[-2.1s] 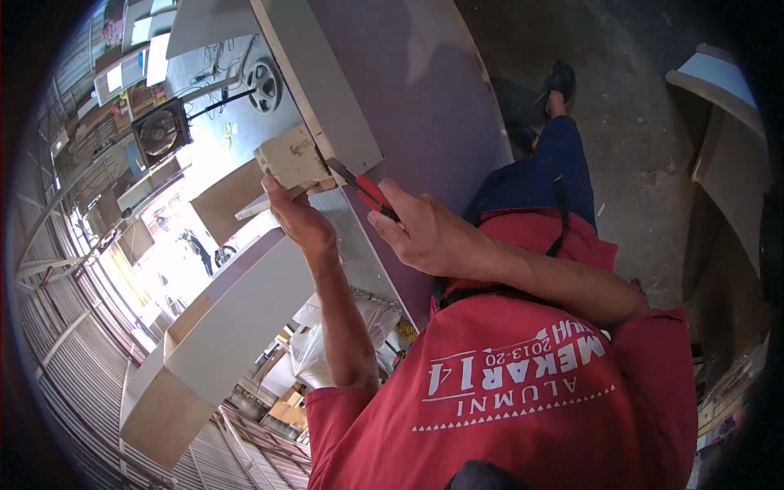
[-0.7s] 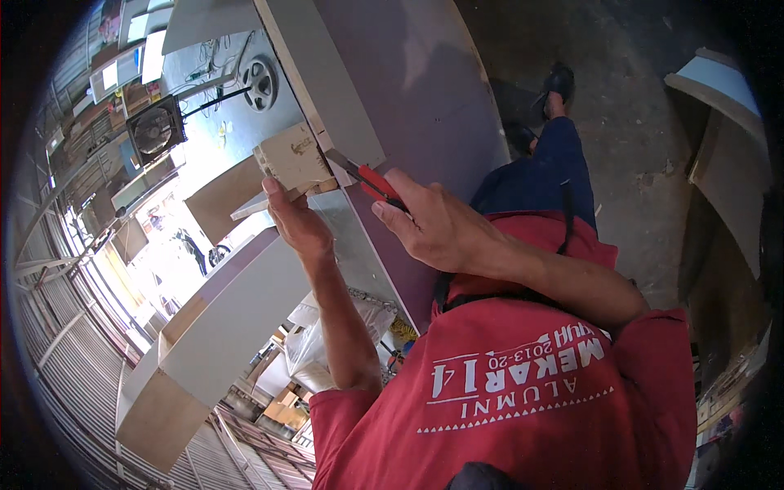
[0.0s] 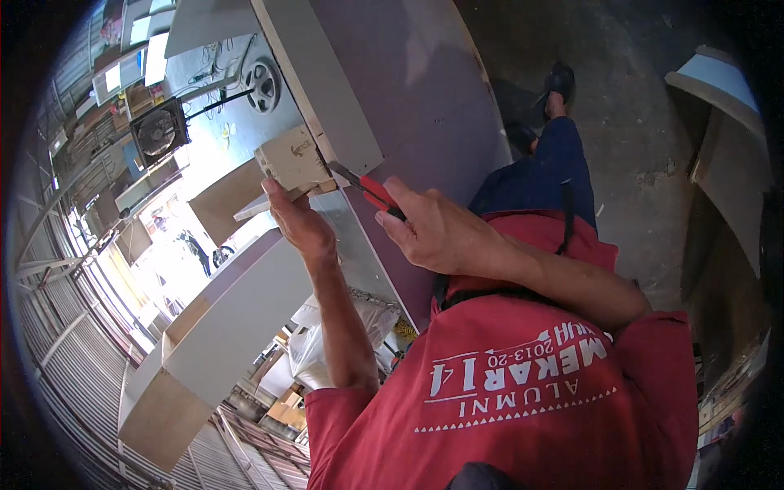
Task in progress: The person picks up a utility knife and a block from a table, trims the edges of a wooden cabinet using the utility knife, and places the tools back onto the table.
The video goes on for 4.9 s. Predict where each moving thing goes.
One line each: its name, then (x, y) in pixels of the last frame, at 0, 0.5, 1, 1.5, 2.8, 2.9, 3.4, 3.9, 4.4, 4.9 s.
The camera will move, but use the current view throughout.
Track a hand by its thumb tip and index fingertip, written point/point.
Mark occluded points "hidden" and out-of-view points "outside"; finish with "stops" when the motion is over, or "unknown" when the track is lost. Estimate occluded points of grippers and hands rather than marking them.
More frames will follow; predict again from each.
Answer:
red utility knife: (370, 189) (370, 185) (370, 185) (369, 189) (370, 169) (366, 168) (363, 168) (356, 177) (360, 189) (361, 193)
left hand: (259, 188)/(283, 161) (264, 186)/(277, 159) (263, 187)/(284, 158) (264, 185)/(277, 158) (267, 176)/(280, 154) stops
right hand: (385, 220)/(400, 207) (381, 215)/(403, 209) (382, 214)/(405, 209) (381, 221)/(397, 205) (384, 200)/(397, 193) (380, 198)/(394, 190) (374, 195)/(387, 185) (367, 210)/(383, 194) (369, 224)/(386, 209) (370, 229)/(388, 216)

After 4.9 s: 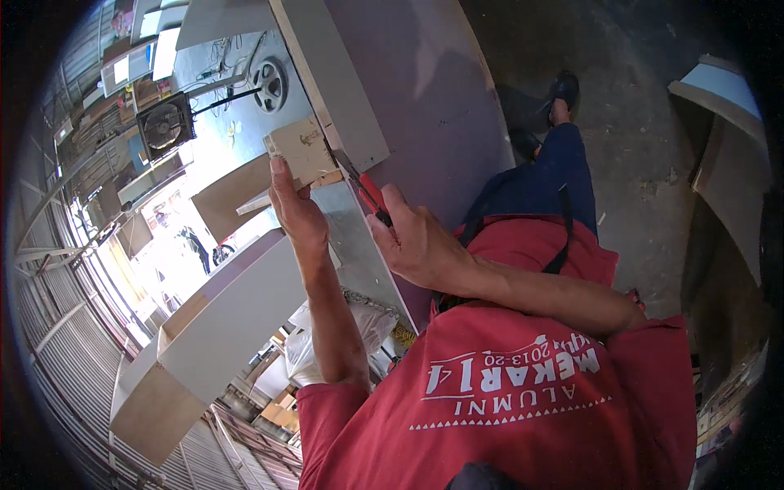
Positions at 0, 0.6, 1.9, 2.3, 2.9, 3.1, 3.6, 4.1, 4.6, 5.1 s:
red utility knife: (366, 186) (372, 196) (365, 170) (363, 170) (368, 189) (368, 186) (377, 201) (373, 190) stops
right hand: (374, 221)/(392, 210) (378, 230)/(395, 214) (371, 203)/(384, 192) (368, 202)/(383, 194) (375, 218)/(392, 206) (376, 221)/(393, 208) (388, 230)/(402, 218) (384, 222)/(400, 214) stops

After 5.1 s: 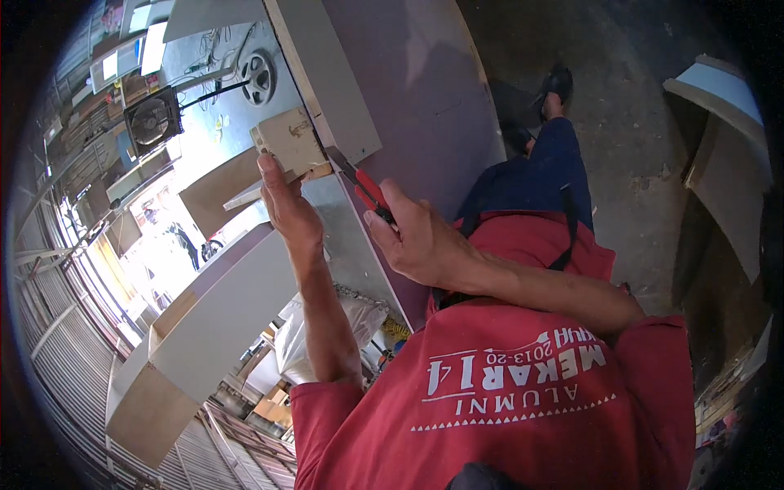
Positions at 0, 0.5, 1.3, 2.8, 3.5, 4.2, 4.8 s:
red utility knife: (361, 183) (362, 242) (356, 163) (378, 152) (365, 161) (378, 190) (365, 78)
cream block with holes: (288, 142) (289, 145) (290, 144) (303, 139) (299, 139) (298, 139) (270, 122)
left hand: (260, 162)/(275, 141) (260, 163)/(276, 141) (263, 161)/(277, 141) (282, 157)/(316, 154) (276, 161)/(301, 144) (277, 167)/(303, 152) (268, 132)/(281, 127)
right hand: (373, 218)/(390, 209) (378, 253)/(392, 241) (366, 193)/(380, 190) (386, 184)/(397, 184) (374, 194)/(390, 186) (386, 222)/(401, 209) (350, 133)/(383, 104)

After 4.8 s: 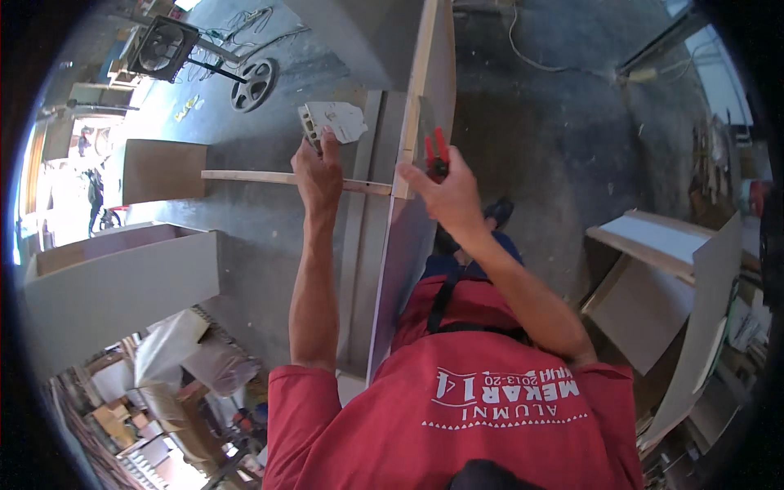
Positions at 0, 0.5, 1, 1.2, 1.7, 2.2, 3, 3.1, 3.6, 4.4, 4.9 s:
red utility knife: (434, 143) (432, 130) (433, 133) (434, 134) (443, 143) (429, 240) (425, 157) (424, 157) (418, 208) (424, 157) (424, 177)
left hand: (330, 130)/(330, 134) (346, 123)/(340, 127) (350, 122)/(341, 119) (351, 122)/(341, 117) (348, 124)/(340, 121) (342, 126)/(335, 130) (345, 123)/(337, 128) stops
right hand: (404, 173)/(426, 167) (406, 155)/(424, 146) (406, 162)/(427, 151) (403, 165)/(427, 150) (438, 166)/(450, 155) (450, 245)/(448, 222) (452, 173)/(444, 151) (452, 172)/(441, 148) (449, 216)/(435, 190) (447, 173)/(446, 150) (450, 192)/(445, 175)

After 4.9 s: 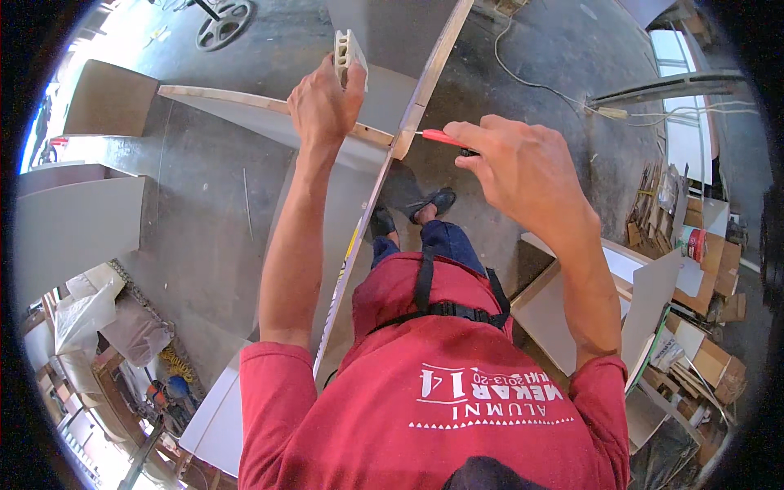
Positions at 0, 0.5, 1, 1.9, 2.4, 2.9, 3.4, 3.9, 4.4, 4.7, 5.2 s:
red utility knife: (441, 137) (422, 184) (378, 170) (376, 169) (452, 157) (434, 186) (488, 173) (418, 178) (388, 174) stops
cream block with holes: (349, 58) (350, 56) (356, 64) (350, 70) (354, 68) (356, 58) (379, 84) (373, 92) stops
left hand: (355, 63)/(340, 68) (354, 64)/(342, 68) (350, 62)/(338, 70) (342, 67)/(332, 72) (355, 70)/(339, 74) (363, 69)/(348, 76) (379, 93)/(371, 90) (370, 90)/(356, 101) (364, 90)/(354, 106) (368, 89)/(354, 100) (368, 87)/(359, 101)
right hand: (466, 159)/(464, 141) (428, 184)/(422, 161) (406, 162)/(393, 149) (401, 169)/(399, 132) (462, 188)/(471, 162) (460, 203)/(463, 176) (497, 196)/(495, 189) (422, 204)/(408, 201) (392, 202)/(380, 201) (388, 203)/(376, 202) (385, 198)/(377, 190)

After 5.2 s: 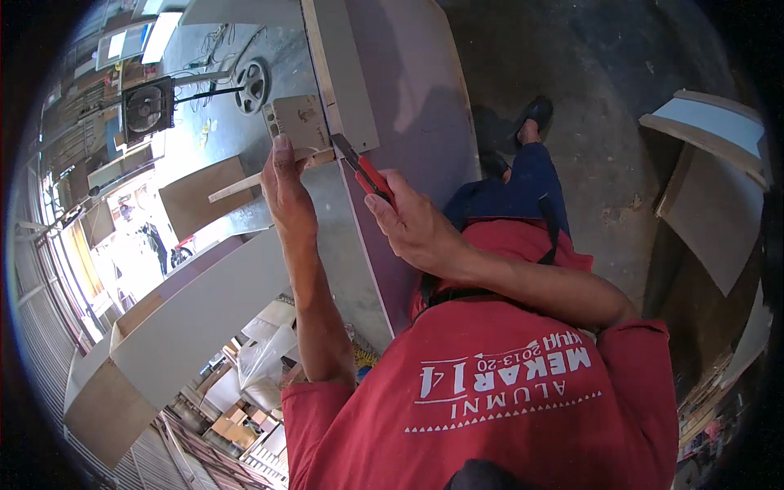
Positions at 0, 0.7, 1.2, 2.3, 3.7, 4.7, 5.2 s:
red utility knife: (364, 170) (357, 180) (359, 182) (372, 179) (392, 161) (364, 74) (382, 127)
cream block with holes: (296, 124) (296, 125) (300, 124) (302, 123) (305, 120) (259, 104) (259, 103)
left hand: (272, 142)/(303, 134) (272, 136)/(306, 133) (277, 138)/(313, 133) (281, 141)/(316, 141) (309, 137)/(321, 139) (273, 108)/(259, 109) (272, 105)/(260, 106)
right hand: (371, 198)/(376, 186) (359, 213)/(375, 201) (360, 213)/(375, 204) (374, 210)/(388, 212) (391, 195)/(402, 183) (369, 115)/(388, 98) (377, 129)/(363, 111)

